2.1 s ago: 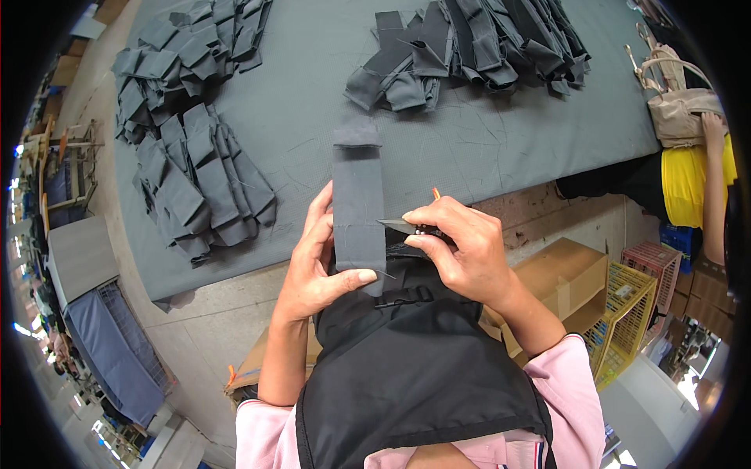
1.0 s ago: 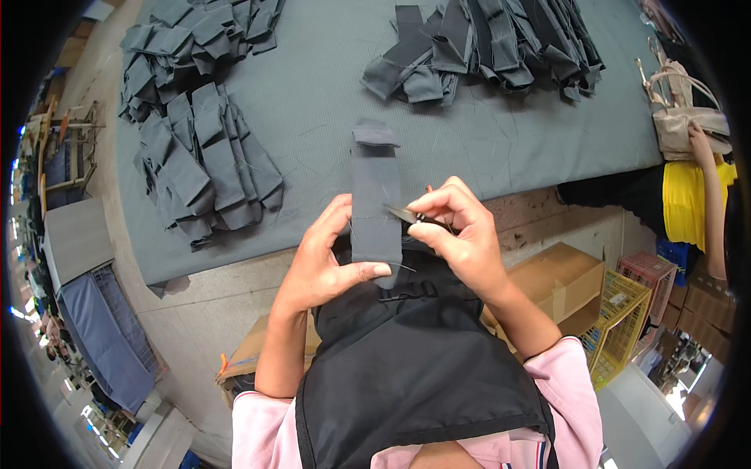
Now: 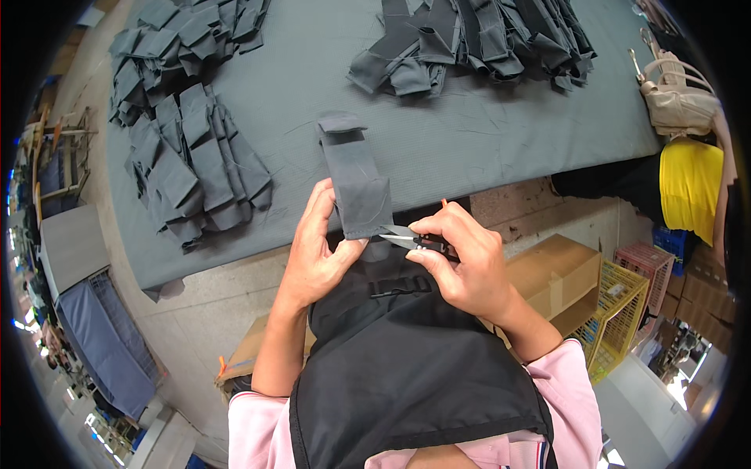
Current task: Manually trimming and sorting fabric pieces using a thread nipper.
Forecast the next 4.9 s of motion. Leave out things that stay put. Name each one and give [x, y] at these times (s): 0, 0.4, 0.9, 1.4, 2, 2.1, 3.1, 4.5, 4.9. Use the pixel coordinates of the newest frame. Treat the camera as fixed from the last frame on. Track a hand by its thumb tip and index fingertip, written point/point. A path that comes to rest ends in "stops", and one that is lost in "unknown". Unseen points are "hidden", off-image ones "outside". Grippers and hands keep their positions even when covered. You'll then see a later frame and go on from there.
black thread nipper with orange cord: [419, 240] [414, 237] [405, 240] [432, 236] [414, 185] [401, 174] [403, 204] [431, 252] [402, 171]
folded gray fabric strip: [357, 188] [354, 186] [358, 188] [366, 185] [370, 169] [361, 175] [362, 195] [367, 212] [381, 201]
left hand: [360, 239]/[356, 194] [359, 238]/[351, 191] [365, 238]/[355, 195] [369, 237]/[354, 199] [362, 193]/[359, 190] [360, 187]/[357, 193] [370, 212]/[356, 221] [350, 184]/[364, 195] [354, 197]/[371, 210]
right hand: [414, 250]/[422, 229] [406, 245]/[413, 227] [401, 248]/[407, 229] [404, 250]/[406, 220] [379, 193]/[381, 183] [380, 191]/[384, 167] [398, 210]/[402, 187] [420, 257]/[394, 229] [375, 169]/[382, 186]

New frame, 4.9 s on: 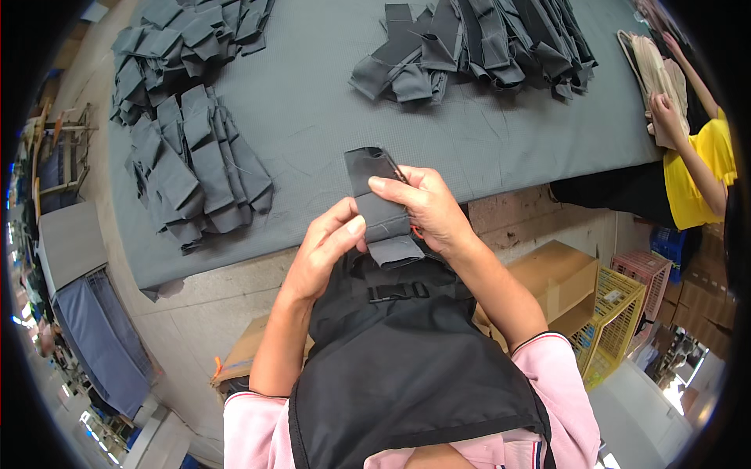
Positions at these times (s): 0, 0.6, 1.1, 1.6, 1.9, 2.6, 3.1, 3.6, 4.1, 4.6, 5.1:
black thread nipper with orange cord: [401, 178] [422, 241] [413, 240] [414, 241] [415, 247] [406, 251] [422, 197] [417, 188] [435, 107] [423, 58] [433, 188]
folded gray fabric strip: [380, 208] [365, 219] [370, 227] [363, 226] [370, 232] [371, 229] [354, 207] [358, 210] [137, 166] [133, 153] hidden
gray fabric strip with dark band: [441, 41] [441, 41] [441, 41] [441, 41] [441, 41] [441, 41] [441, 41] [441, 41] [441, 41] [446, 32] [342, 141]
left hand: [354, 203]/[370, 216] [350, 195]/[350, 214] [354, 201]/[355, 213] [350, 202]/[352, 217] [353, 204]/[355, 225] [355, 199]/[358, 218] [339, 181]/[339, 201] [340, 185]/[338, 200] [161, 197]/[159, 202] [144, 186]/[133, 173] [355, 159]/[367, 148]
right hand: [375, 177]/[382, 193] [412, 250]/[420, 231] [409, 244]/[416, 231] [411, 248]/[419, 230] [412, 252]/[419, 235] [404, 251]/[410, 232] [405, 209]/[421, 174] [406, 194]/[415, 163] [417, 103]/[418, 106] [417, 67]/[433, 60] [395, 198]/[419, 201]

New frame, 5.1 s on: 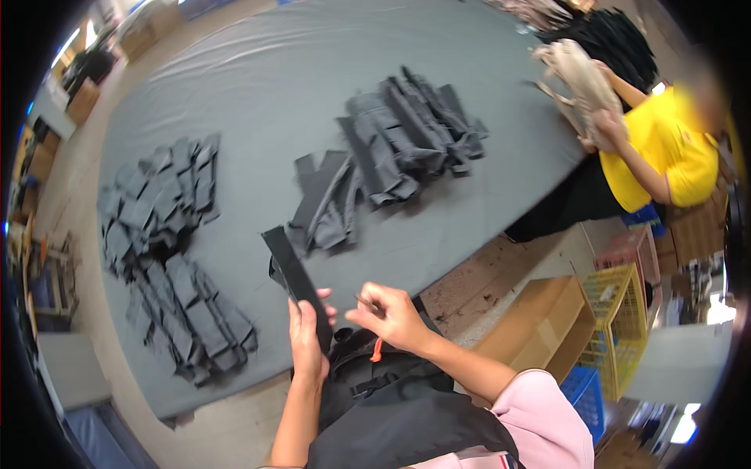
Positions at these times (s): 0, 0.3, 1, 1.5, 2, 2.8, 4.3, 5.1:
black thread nipper with orange cord: [371, 305] [347, 278] [365, 284] [356, 300] [357, 326] [357, 338] [347, 355] [361, 340]
gray fabric strip with dark band: [299, 285] [330, 286] [345, 294] [344, 345] [335, 348] [342, 349] [333, 366] [336, 371]
left hand: [310, 299]/[318, 286] [338, 316]/[329, 286] [337, 307]/[321, 283] [315, 313]/[333, 316] [306, 310]/[327, 326] [314, 315]/[326, 334] [323, 319]/[341, 339] [328, 329]/[339, 350]
right hand: [345, 321]/[364, 317] [324, 299]/[349, 298] [354, 295]/[365, 286] [361, 328]/[351, 311] [361, 331]/[350, 316] [361, 342]/[354, 325] [365, 345]/[350, 344] [363, 352]/[352, 334]

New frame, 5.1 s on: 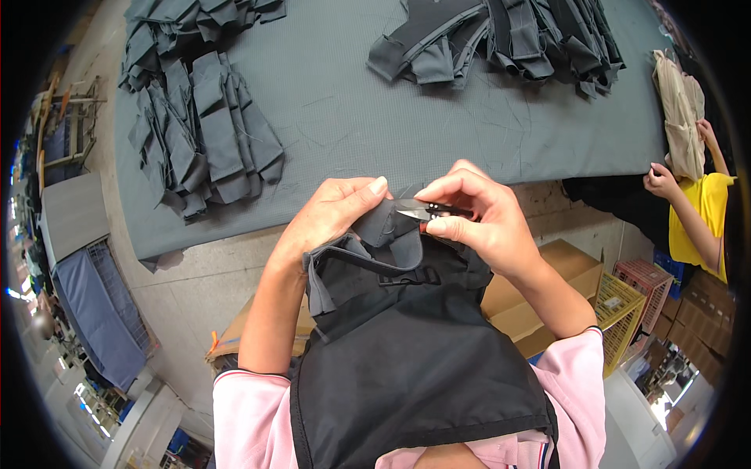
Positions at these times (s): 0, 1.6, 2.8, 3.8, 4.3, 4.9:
black thread nipper with orange cord: [432, 211] [438, 250] [437, 217] [418, 226] [404, 233] [404, 237]
gray fabric strip with dark band: [373, 240] [378, 236] [404, 170] [364, 164] [372, 167] [370, 168]
left hand: [389, 180]/[389, 214] [398, 188]/[398, 213] [392, 221]/[388, 183] [331, 143]/[379, 137] [344, 153]/[383, 154] [339, 155]/[380, 142]
right hand: [429, 228]/[422, 198] [429, 252]/[418, 219] [446, 225]/[450, 205] [411, 233]/[420, 211] [411, 243]/[415, 227] [408, 245]/[411, 226]

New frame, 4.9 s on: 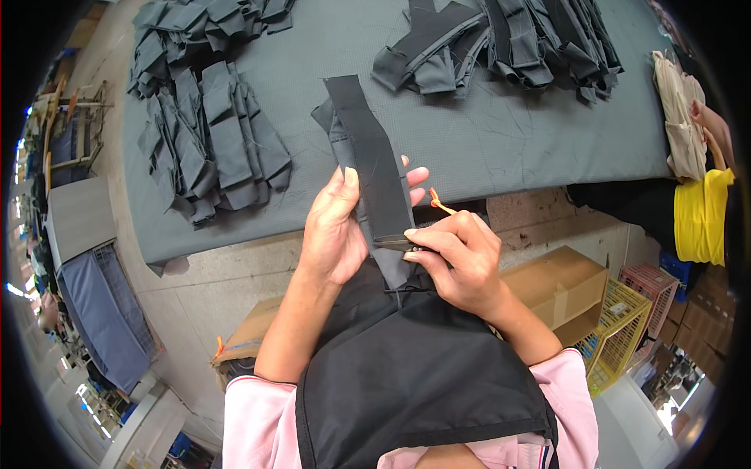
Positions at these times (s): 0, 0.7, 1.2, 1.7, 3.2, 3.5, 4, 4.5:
black thread nipper with orange cord: [408, 243] [409, 243] [420, 216] [442, 220] [442, 221] [433, 223] [438, 230] [432, 224]
gray fabric strip with dark band: [375, 176] [378, 176] [379, 174] [375, 175] [385, 181] [389, 190] [393, 185] [384, 183]
left hand: [345, 163]/[384, 151] [353, 168]/[385, 175] [364, 181]/[390, 162] [352, 183]/[376, 160] [368, 188]/[385, 164] [369, 192]/[386, 168] [367, 189]/[379, 166] [359, 185]/[370, 162]
right hand: [412, 251]/[414, 232] [413, 252]/[417, 232] [418, 223]/[425, 202] [433, 227]/[443, 211] [443, 230]/[452, 213] [441, 234]/[446, 213] stops

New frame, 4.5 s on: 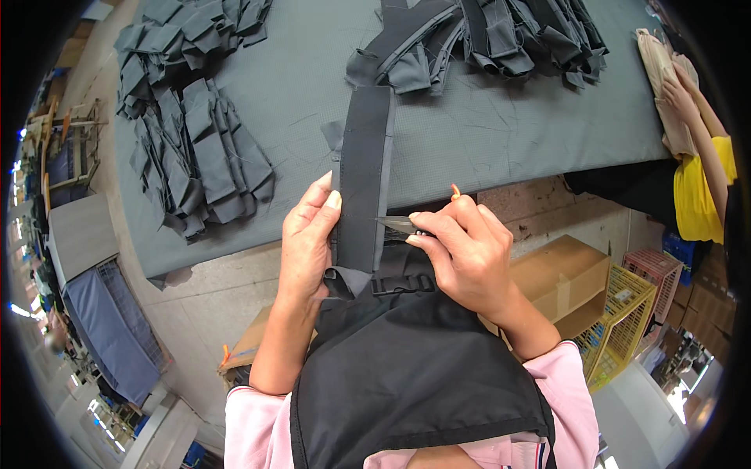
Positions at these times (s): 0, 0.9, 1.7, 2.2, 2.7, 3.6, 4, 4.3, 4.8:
black thread nipper with orange cord: [412, 226] [368, 239] [389, 231] [434, 195] [426, 195] [427, 189] [439, 178] [451, 179] [449, 195]
gray fabric strip with dark band: [363, 188] [380, 198] [361, 193] [359, 202] [365, 209] [382, 214] [382, 232] [380, 245] [372, 272]
left hand: [337, 192]/[349, 168] [369, 219]/[403, 213] [343, 194]/[369, 199] [366, 205]/[377, 198] [374, 216]/[380, 206] [395, 234]/[395, 199] [371, 185]/[400, 163] [373, 191]/[404, 170] [380, 229]/[407, 210]
right hand: [422, 235]/[424, 218] [377, 244]/[376, 227] [367, 244]/[378, 203] [426, 207]/[433, 176] [425, 204]/[428, 183] [413, 196]/[420, 170] [427, 183]/[436, 156] [452, 193]/[451, 163] [458, 208]/[445, 186]

